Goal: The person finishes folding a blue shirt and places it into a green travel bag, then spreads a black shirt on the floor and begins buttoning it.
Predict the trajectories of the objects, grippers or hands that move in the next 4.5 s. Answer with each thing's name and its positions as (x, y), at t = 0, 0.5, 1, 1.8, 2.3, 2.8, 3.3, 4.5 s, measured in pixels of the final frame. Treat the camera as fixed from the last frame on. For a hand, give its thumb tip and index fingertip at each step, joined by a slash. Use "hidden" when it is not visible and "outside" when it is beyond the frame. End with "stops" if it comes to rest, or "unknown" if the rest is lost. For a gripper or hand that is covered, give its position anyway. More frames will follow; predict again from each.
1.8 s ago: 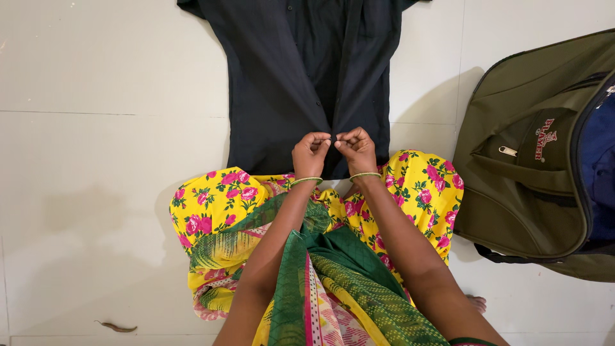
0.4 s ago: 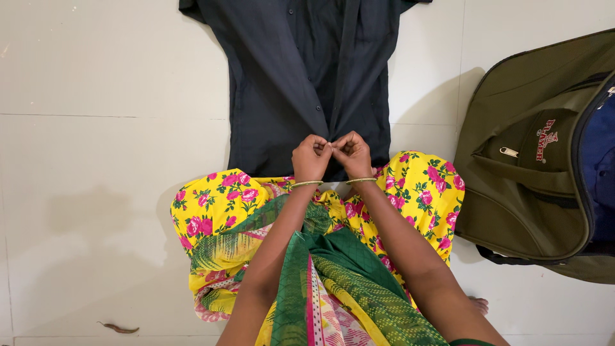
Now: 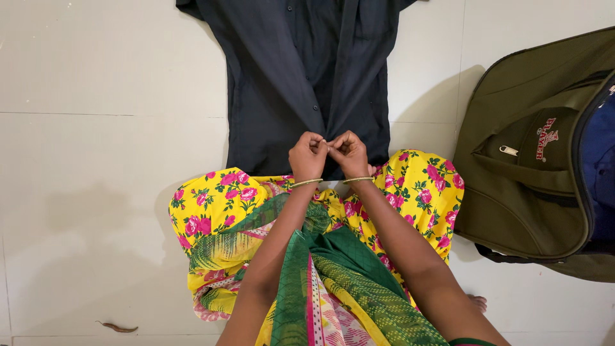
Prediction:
black short-sleeved shirt: (308, 65) (308, 66) (306, 65) (310, 81) (312, 83) (313, 86) (311, 82) (315, 78)
left hand: (324, 140)/(320, 139) (321, 139)/(312, 133) (309, 144)/(302, 134) (306, 190)/(305, 163) (312, 175)/(310, 156) (304, 145)/(305, 139) (305, 151)/(302, 147) (321, 131)/(318, 126)
right hand: (328, 148)/(338, 146) (327, 145)/(332, 143) (331, 145)/(335, 139) (334, 183)/(327, 168) (324, 178)/(319, 164) (321, 155)/(317, 143) (311, 153)/(313, 142) (339, 137)/(349, 129)

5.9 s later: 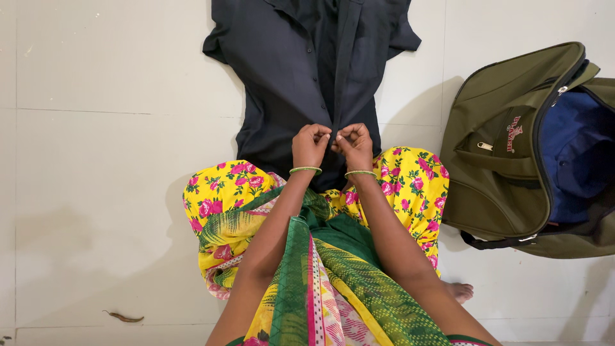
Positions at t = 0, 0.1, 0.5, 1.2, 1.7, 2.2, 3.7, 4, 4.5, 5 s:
black short-sleeved shirt: (311, 83) (311, 83) (312, 83) (312, 83) (312, 84) (312, 84) (316, 95) (317, 94) (313, 95) (313, 91)
left hand: (328, 135)/(328, 131) (327, 135)/(327, 132) (330, 134)/(327, 134) (322, 135)/(318, 133) (322, 136)/(316, 130) (287, 138)/(282, 129) (311, 183)/(307, 160) (312, 178)/(305, 155) (294, 158)/(287, 133) (287, 157)/(281, 139)
right hand: (338, 135)/(346, 131) (337, 135)/(345, 132) (331, 137)/(340, 132) (325, 143)/(335, 137) (332, 136)/(340, 132) (350, 144)/(354, 133) (339, 173)/(334, 168) (339, 172)/(334, 169) (343, 163)/(340, 152) (340, 164)/(335, 153)

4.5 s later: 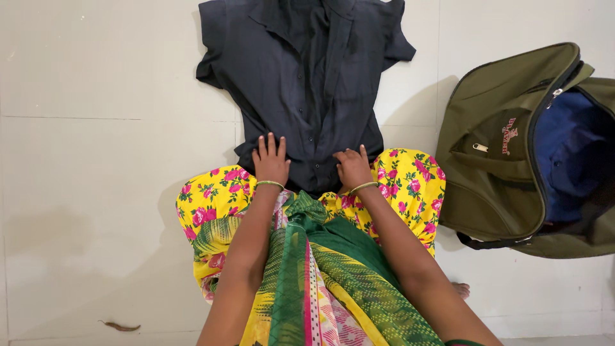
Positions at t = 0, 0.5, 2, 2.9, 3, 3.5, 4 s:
left hand: (290, 162)/(282, 138) (283, 162)/(276, 144) (298, 146)/(300, 140) (305, 147)/(301, 143) (307, 144)/(303, 141) (312, 128)/(311, 124) (316, 128)/(314, 125)
right hand: (339, 166)/(336, 155) (336, 167)/(330, 156) (317, 148)/(314, 141) (327, 144)/(329, 139) (327, 143)/(330, 138) (325, 134)/(334, 125) (323, 133)/(333, 123)

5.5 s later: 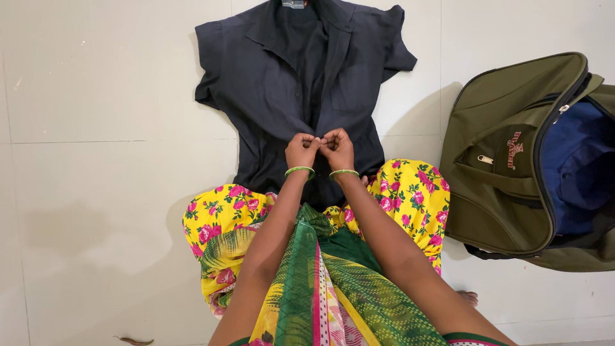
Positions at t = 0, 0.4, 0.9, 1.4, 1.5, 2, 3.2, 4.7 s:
left hand: (318, 139)/(313, 140) (315, 140)/(307, 136) (315, 142)/(305, 136) (280, 159)/(261, 131) (276, 169)/(252, 138) (295, 157)/(284, 128) (295, 109)/(299, 99) (301, 102)/(298, 77)
right hand: (319, 144)/(326, 137) (317, 147)/(325, 139) (323, 143)/(329, 137) (352, 148)/(357, 127) (359, 154)/(364, 131) (337, 152)/(335, 132) (315, 192)/(307, 178) (316, 189)/(308, 177)

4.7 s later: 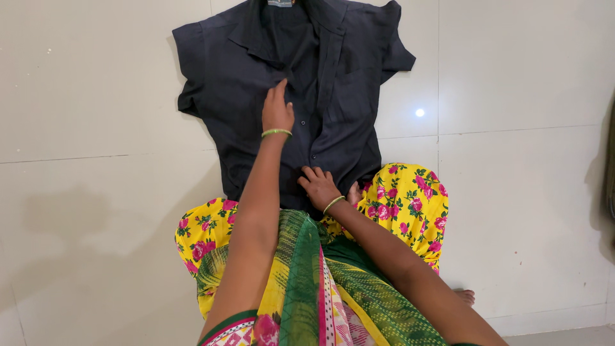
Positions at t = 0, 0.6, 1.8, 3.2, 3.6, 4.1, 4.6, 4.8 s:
left hand: (290, 107)/(286, 82) (322, 202)/(317, 177) (301, 132)/(300, 124) (304, 122)/(302, 120) (305, 121)/(304, 119) (305, 119)/(304, 117) (305, 118)/(304, 116) (310, 116)/(303, 118)
right hand: (308, 193)/(300, 182) (327, 162)/(327, 140) (307, 136)/(307, 126) (315, 125)/(325, 118) (315, 123)/(324, 114) (314, 124)/(322, 114) (312, 121)/(320, 115) (308, 120)/(316, 116)

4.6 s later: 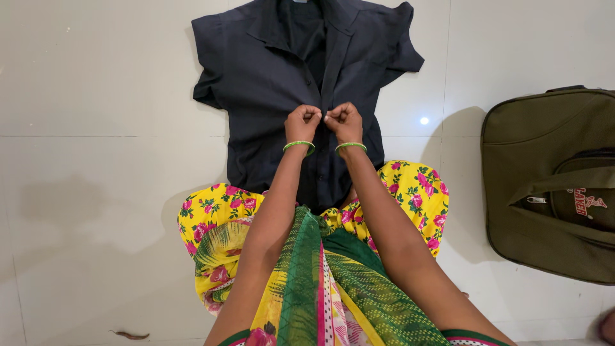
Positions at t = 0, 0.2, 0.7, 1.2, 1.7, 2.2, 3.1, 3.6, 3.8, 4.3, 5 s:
black short-sleeved shirt: (307, 104) (306, 104) (305, 105) (305, 107) (307, 114) (308, 118) (306, 132) stops
left hand: (319, 113)/(318, 111) (324, 111)/(317, 113) (316, 111)/(310, 108) (299, 118)/(289, 110) (269, 157)/(243, 129) (270, 161)/(252, 133) (291, 142)/(286, 128) (307, 124)/(304, 122) (308, 122)/(303, 122) (312, 118)/(309, 116) (312, 118)/(311, 116)
right hand: (326, 117)/(335, 111) (322, 115)/(330, 112) (318, 117)/(328, 112) (336, 122)/(342, 113) (364, 156)/(366, 129) (369, 155)/(364, 134) (348, 148)/(339, 134) (320, 127)/(329, 124) (321, 127)/(326, 126) (319, 125)/(323, 123) (320, 123)/(320, 121)

